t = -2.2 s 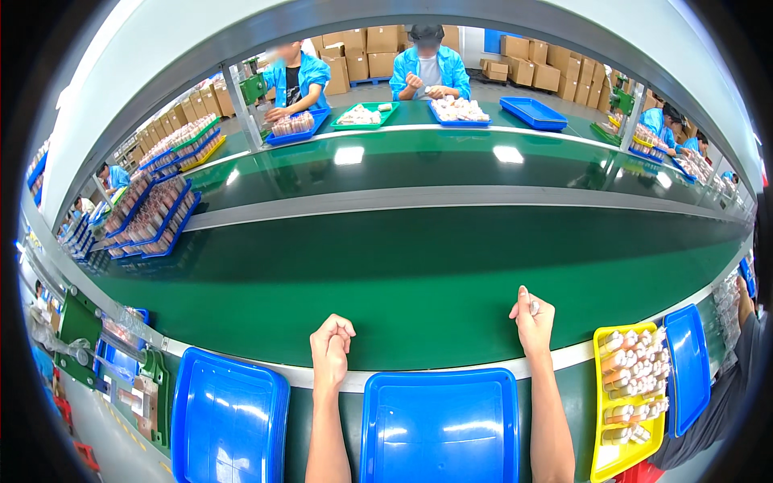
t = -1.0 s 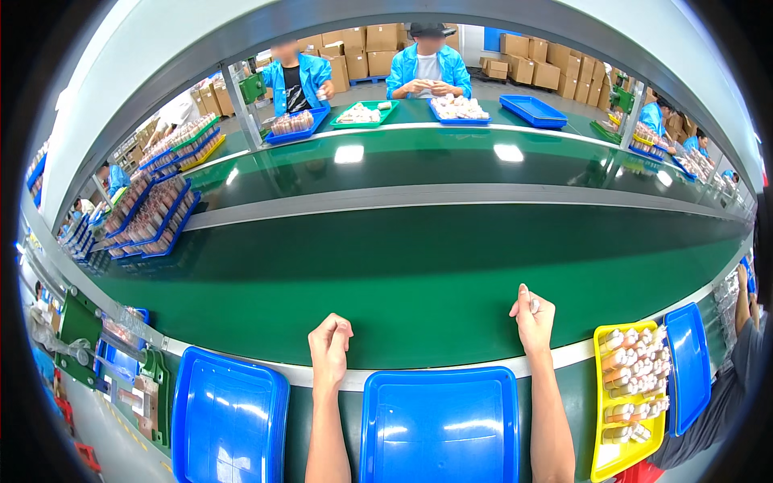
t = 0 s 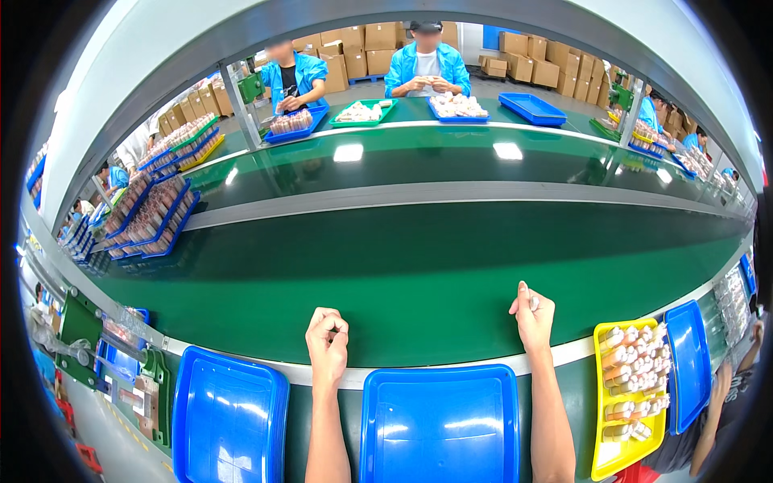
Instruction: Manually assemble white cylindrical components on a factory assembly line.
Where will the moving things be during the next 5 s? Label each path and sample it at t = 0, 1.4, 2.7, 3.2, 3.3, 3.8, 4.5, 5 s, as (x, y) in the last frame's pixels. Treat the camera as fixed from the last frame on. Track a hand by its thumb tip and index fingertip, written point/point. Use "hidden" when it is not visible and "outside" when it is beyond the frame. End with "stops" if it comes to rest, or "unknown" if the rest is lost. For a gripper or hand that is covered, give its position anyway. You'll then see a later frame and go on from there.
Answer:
white pen-shaped tool: (534, 302) hidden (482, 356) (469, 358) (475, 353) (486, 352) (449, 388) (436, 393)
left hand: (340, 334)/(343, 334) (339, 334)/(341, 331) (338, 333)/(333, 339) (348, 319)/(346, 330) (347, 323)/(346, 335) (368, 343)/(366, 356) (380, 338)/(376, 349) (380, 336)/(375, 349)

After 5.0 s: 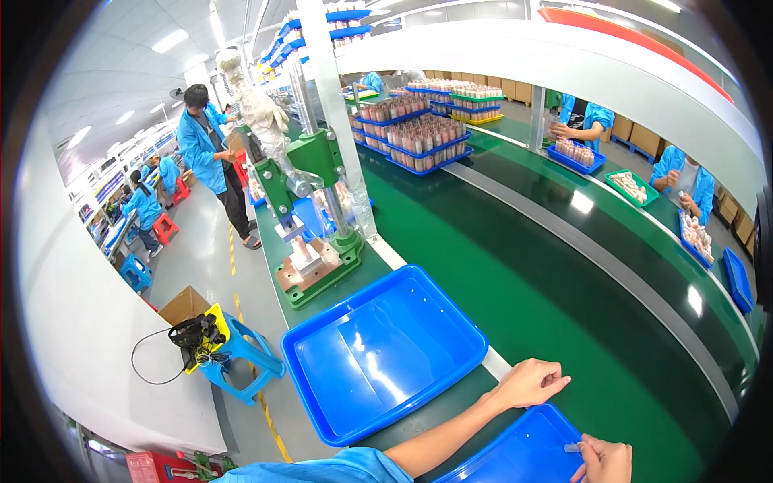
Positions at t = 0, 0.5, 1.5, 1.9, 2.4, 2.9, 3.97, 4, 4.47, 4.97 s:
white pen-shaped tool: (577, 447) (576, 439) (531, 447) (573, 452) (553, 459) (540, 433) (556, 427) (552, 427) (560, 449) (561, 434)
right hand: (588, 441)/(579, 446) (566, 443)/(568, 445) (527, 459)/(538, 459) (565, 450)/(565, 452) (538, 460)/(538, 460) (531, 453)/(541, 456) (547, 445)/(554, 442) (546, 445)/(555, 443) (573, 440)/(576, 438) (567, 438)/(572, 429)

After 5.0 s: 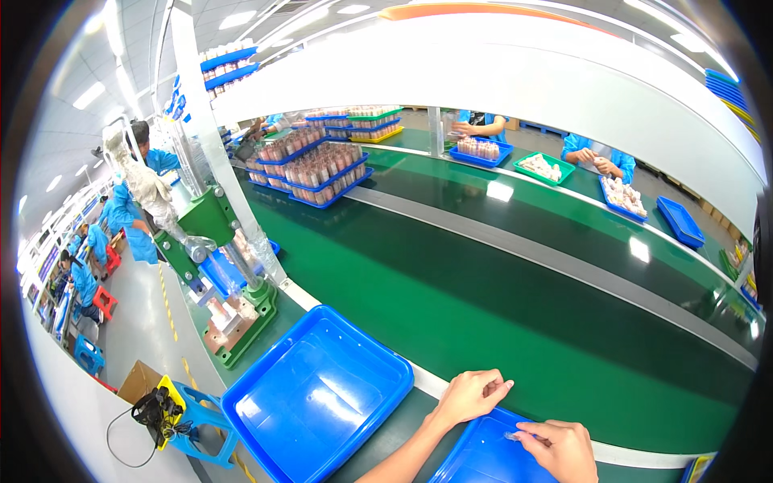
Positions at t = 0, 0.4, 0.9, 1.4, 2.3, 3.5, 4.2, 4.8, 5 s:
white pen-shaped tool: (517, 436) (498, 431) (528, 428) (525, 436) (531, 434) (505, 467) (527, 450) (518, 450) (510, 449)
right hand: (524, 438)/(528, 428) (493, 444)/(501, 434) (535, 436)/(539, 425) (525, 436)/(533, 430) (535, 438)/(535, 428) (527, 447)/(532, 441) (515, 464)/(532, 453) (524, 466)/(538, 454) (508, 464)/(522, 453)

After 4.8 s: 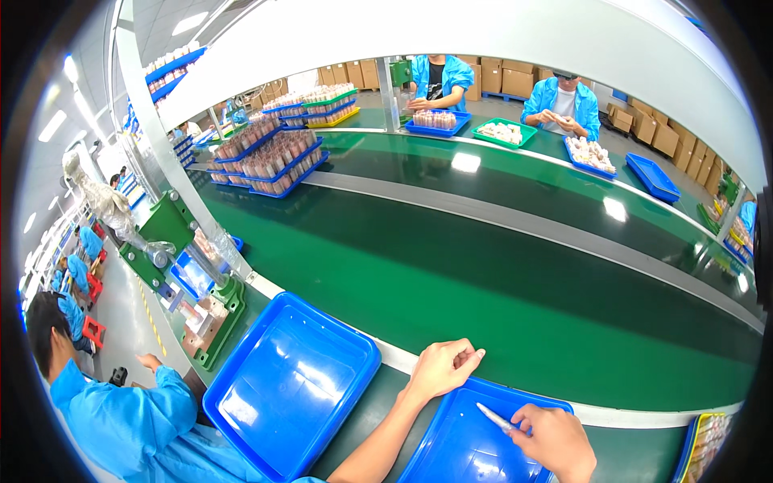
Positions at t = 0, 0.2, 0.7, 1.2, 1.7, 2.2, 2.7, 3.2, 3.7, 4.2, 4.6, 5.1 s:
white pen-shaped tool: (500, 421) (494, 420) (497, 414) (494, 415) (509, 431) (468, 456) (487, 439) (460, 438) (478, 433) (505, 423) (507, 425) (511, 431)
right hand: (509, 437)/(523, 423) (493, 436)/(507, 424) (497, 435)/(509, 421) (489, 433)/(500, 422) (499, 443)/(508, 426) (469, 456)/(474, 443) (498, 451)/(511, 438) (468, 447)/(477, 433) (472, 449)/(475, 431) (496, 431)/(509, 422) (499, 439)/(509, 429) (494, 433)/(506, 415)

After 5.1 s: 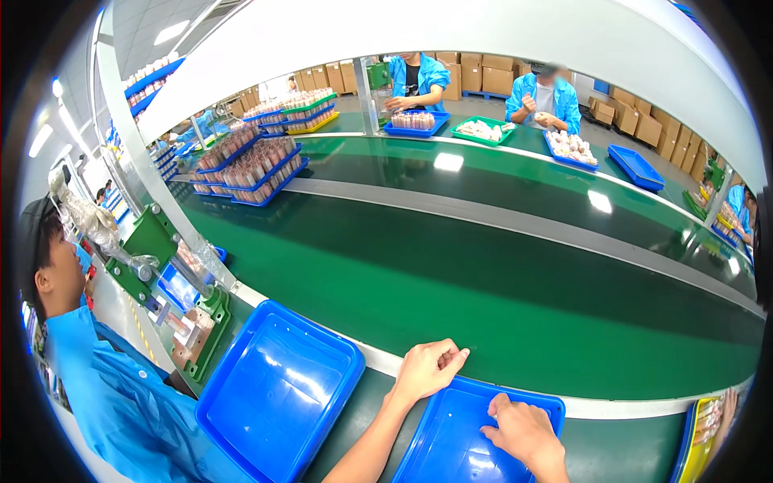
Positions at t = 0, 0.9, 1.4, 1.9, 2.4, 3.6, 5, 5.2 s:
white pen-shaped tool: (502, 429) (511, 437) (527, 444) (521, 441) hidden (514, 438) stops
left hand: (465, 352)/(454, 361) (466, 352)/(455, 361) (467, 352)/(456, 361) (464, 350)/(453, 362) (439, 334)/(433, 356) (448, 338)/(440, 356) stops
right hand: (485, 431)/(496, 413) (524, 418)/(535, 427) (446, 482)/(464, 460) (447, 467)/(465, 446) (503, 436)/(523, 423) (521, 414)/(509, 412) (505, 407)/(509, 410) (504, 409)/(509, 412)

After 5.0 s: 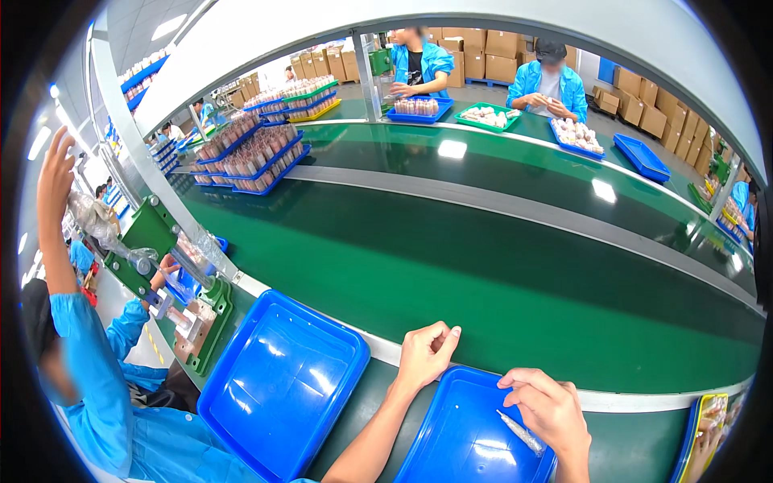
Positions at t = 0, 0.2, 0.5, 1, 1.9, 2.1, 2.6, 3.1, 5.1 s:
right hand: (512, 399)/(515, 403) (510, 401)/(516, 405) (526, 390)/(524, 401) (541, 409)/(549, 410) (545, 426)/(554, 421) (544, 427)/(554, 421) (549, 426)/(557, 420) (545, 420)/(555, 420) (552, 388)/(553, 399)

